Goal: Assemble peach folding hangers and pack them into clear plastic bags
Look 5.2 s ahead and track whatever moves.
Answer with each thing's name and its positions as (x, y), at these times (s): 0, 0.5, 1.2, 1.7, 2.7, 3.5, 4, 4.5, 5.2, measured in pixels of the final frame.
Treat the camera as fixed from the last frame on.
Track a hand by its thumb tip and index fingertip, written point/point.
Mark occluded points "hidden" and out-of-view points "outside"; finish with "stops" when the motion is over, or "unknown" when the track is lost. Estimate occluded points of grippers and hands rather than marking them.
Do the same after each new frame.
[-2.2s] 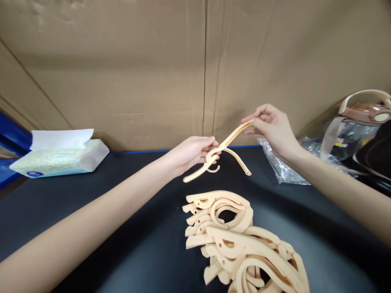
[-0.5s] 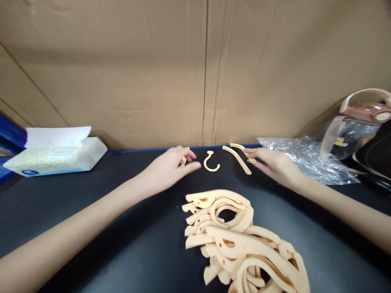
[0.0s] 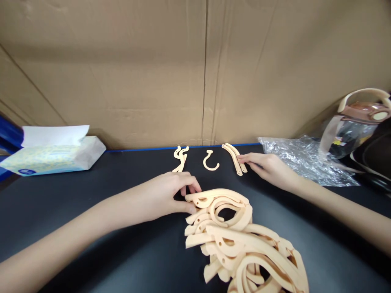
peach hanger arm: (238, 155) (243, 162) stops
peach folding hanger: (221, 199) (232, 195) (258, 160) (290, 150) (192, 164) (214, 155) (231, 134) (233, 153) (242, 155)
peach hanger arm: hidden hidden hidden hidden (236, 145) (246, 160) stops
peach hanger end clip: hidden hidden (212, 158) (170, 161) (169, 155) stops
left hand: (200, 210)/(200, 199) (208, 180)/(209, 179) (221, 131)/(217, 134) (176, 142)/(173, 140) (205, 185)/(207, 172) (217, 135)/(214, 139) (222, 130)/(218, 150) (225, 158)/(220, 152) (224, 158)/(218, 153)
right hand: (248, 161)/(236, 164) (229, 167)/(221, 165) (230, 131)/(226, 138) (247, 110)/(246, 117) (232, 141)/(229, 152) (225, 135)/(223, 155) (240, 121)/(232, 125) (232, 147)/(236, 152) (231, 151)/(247, 159)

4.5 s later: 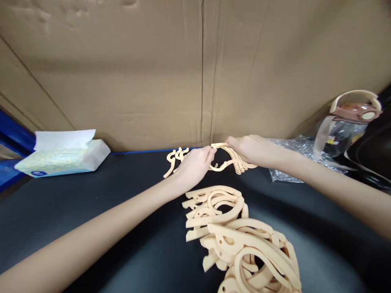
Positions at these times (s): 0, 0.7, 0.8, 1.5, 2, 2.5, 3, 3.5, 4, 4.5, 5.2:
peach folding hanger: (231, 153) (239, 155) (246, 154) (243, 137) (223, 140) (227, 155) (256, 138) (242, 151) (240, 155) stops
peach folding hanger: (216, 201) (216, 201) (216, 201) (216, 201) (216, 201) (216, 201) (216, 201) (216, 201) (218, 199) (248, 160) (285, 134)
peach hanger hook: hidden hidden (213, 155) (209, 164) (205, 162) stops
left hand: (223, 158)/(218, 153) (222, 158)/(216, 154) (218, 155)/(213, 151) (221, 143)/(221, 156) (213, 141)/(215, 149) (219, 152)/(215, 154) (184, 137)/(181, 137) (197, 175)/(192, 170) (202, 196)/(194, 199) (209, 127)/(213, 139) (197, 143)/(193, 140)
right hand: (229, 148)/(234, 152) (228, 151)/(243, 158) (231, 148)/(244, 157) (247, 118)/(258, 116) (237, 142)/(235, 139) (219, 151)/(219, 162) (241, 130)/(244, 137) (251, 162)/(244, 163) (241, 162)/(234, 164) (222, 129)/(221, 135) (237, 121)/(238, 127)

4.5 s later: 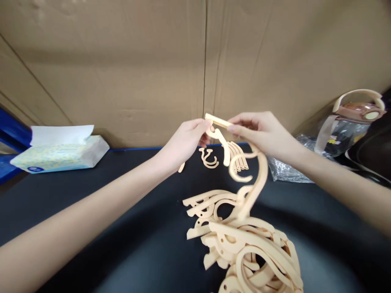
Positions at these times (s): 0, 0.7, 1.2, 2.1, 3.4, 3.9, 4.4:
peach folding hanger: (250, 159) (288, 133) (226, 139) (201, 166) (220, 153) (235, 128) (261, 158)
left hand: (211, 124)/(215, 137) (198, 141)/(193, 138) (221, 149)/(228, 160) (223, 157)/(217, 172) (240, 138)/(237, 139) (219, 122)/(217, 136) (222, 137)/(219, 146)
right hand: (224, 127)/(223, 132) (240, 118)/(240, 125) (254, 112)/(259, 113) (232, 157)/(222, 159) (241, 150)/(241, 155) (233, 124)/(234, 133) (233, 128)/(235, 141)

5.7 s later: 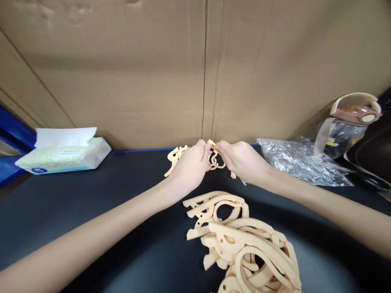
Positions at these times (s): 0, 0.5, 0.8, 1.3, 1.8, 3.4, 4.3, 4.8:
peach folding hanger: (225, 156) (256, 137) (249, 151) (245, 156) (246, 156) (246, 156) hidden hidden
peach folding hanger: hidden (220, 211) (220, 211) (220, 211) (222, 203) (284, 172) (204, 165) (208, 163)
left hand: (220, 153)/(214, 151) (167, 148)/(164, 148) (172, 154)/(167, 156) (192, 215)/(192, 203) (190, 202)/(191, 202) (167, 148)/(163, 147) (213, 162)/(219, 152) (222, 160)/(225, 159)
right hand: (223, 148)/(219, 156) (252, 136)/(252, 138) (256, 158)/(252, 160) (257, 162)/(245, 162) (224, 201)/(220, 193) (252, 121)/(250, 128) (238, 167)/(228, 160) (229, 159)/(221, 156)

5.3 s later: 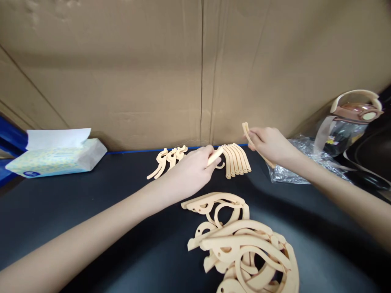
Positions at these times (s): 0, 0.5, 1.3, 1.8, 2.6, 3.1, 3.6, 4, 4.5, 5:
peach folding hanger: (214, 157) (206, 170) (215, 159) (212, 158) (259, 161) (246, 150) (216, 135) (226, 151) (257, 144) (249, 156)
peach hanger arm: (257, 145) (249, 155) hidden hidden (244, 160) stops
peach hanger hook: hidden hidden hidden hidden (218, 149) (201, 157) stops
left hand: (227, 160)/(221, 161) (213, 177)/(214, 165) (235, 150)/(232, 149) unknown
right hand: (243, 139)/(241, 146) (240, 151)/(242, 145) unknown

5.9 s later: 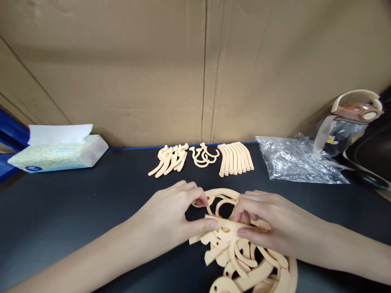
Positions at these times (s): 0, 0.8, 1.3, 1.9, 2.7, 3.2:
peach folding hanger: (244, 236) (269, 204) (288, 157) (207, 132) (209, 151) (199, 149)
left hand: (218, 220)/(206, 210) (221, 145)/(215, 167) (184, 140)/(180, 144) (200, 143)/(205, 146) (219, 173)/(219, 167) (214, 150)/(203, 160)
right hand: (239, 227)/(239, 230) (239, 154)/(229, 160) (242, 117)/(238, 126) (237, 134)/(249, 127) (234, 149)/(220, 143) (231, 138)/(231, 138)

